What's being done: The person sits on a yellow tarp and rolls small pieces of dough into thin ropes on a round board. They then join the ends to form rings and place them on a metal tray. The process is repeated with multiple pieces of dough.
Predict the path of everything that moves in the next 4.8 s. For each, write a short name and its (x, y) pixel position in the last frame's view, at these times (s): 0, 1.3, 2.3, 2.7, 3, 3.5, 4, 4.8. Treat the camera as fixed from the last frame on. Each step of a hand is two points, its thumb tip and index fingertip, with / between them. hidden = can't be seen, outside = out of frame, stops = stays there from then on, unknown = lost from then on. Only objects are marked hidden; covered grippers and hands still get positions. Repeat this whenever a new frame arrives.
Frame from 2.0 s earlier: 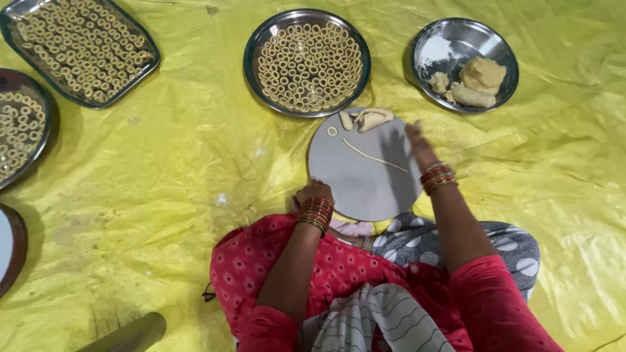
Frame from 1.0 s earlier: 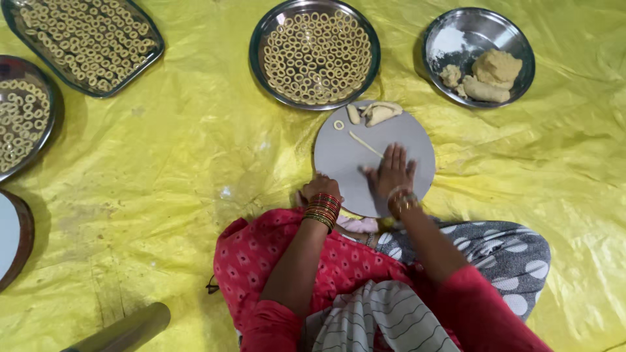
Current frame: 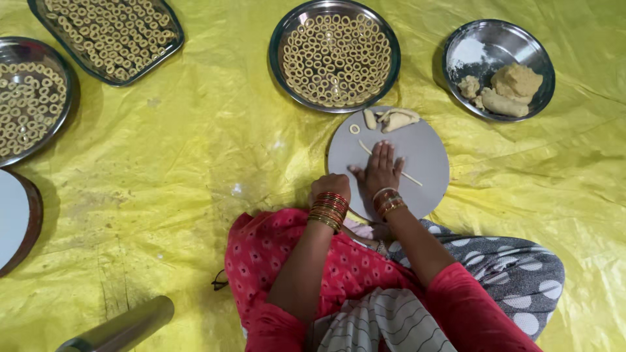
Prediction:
thin dough rope: (388, 165) (378, 179) (367, 182) (376, 187) (376, 179) (371, 187) (377, 174) (364, 178)
left hand: (341, 184)/(341, 188) (306, 137)/(303, 128) (307, 137)/(306, 130) (309, 136)/(308, 129) stops
right hand: (352, 172)/(379, 148) (328, 180)/(345, 149) (349, 171)/(371, 145) (327, 193)/(341, 159) (329, 181)/(341, 150) (329, 179)/(335, 147) (326, 175)/(340, 142) (334, 193)/(349, 161)

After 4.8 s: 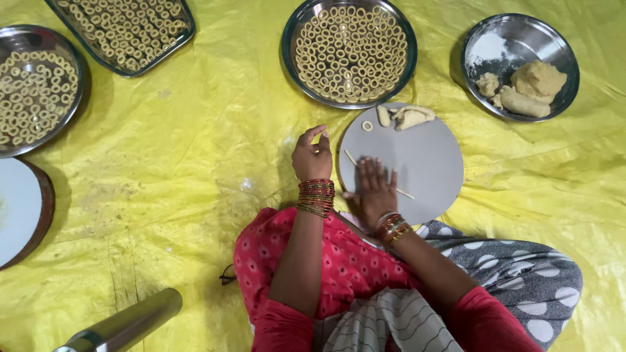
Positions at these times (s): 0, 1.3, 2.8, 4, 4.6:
thin dough rope: (377, 179) (383, 165) (384, 169) (382, 177) (389, 166)
right hand: (345, 193)/(361, 161) (357, 167)/(385, 139) (353, 184)/(379, 157) (358, 193)/(382, 166) (372, 184)/(401, 159)

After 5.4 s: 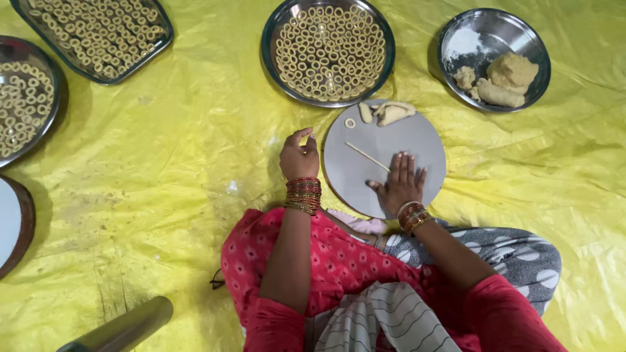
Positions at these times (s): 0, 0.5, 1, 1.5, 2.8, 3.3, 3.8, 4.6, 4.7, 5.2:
thin dough rope: (379, 163) (379, 167) (383, 161) (381, 167) (385, 177) (388, 175) (389, 174) (393, 166) (387, 170) (388, 169)
left hand: (312, 137)/(310, 131) (311, 136)/(310, 130) (312, 137)/(310, 131) (314, 139)/(313, 133) (349, 196)/(329, 157) (346, 197)/(326, 156) stops
right hand: (367, 184)/(395, 159) (370, 184)/(398, 158) (366, 182)/(395, 160) (367, 194)/(391, 168) (378, 205)/(400, 175) (384, 205)/(410, 178) (390, 208)/(417, 179) (376, 193)/(408, 170) (371, 199)/(399, 173) (395, 193)/(426, 169)

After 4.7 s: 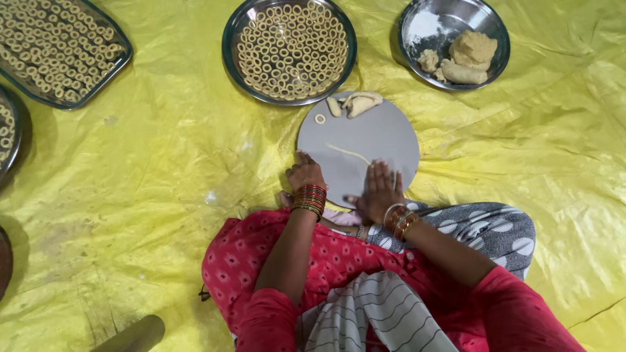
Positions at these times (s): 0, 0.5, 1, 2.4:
thin dough rope: (362, 157) (364, 157) (366, 156) (374, 145)
right hand: (349, 189)/(374, 159) (372, 180)/(400, 152) (370, 197)/(395, 168) (395, 187)/(421, 162)

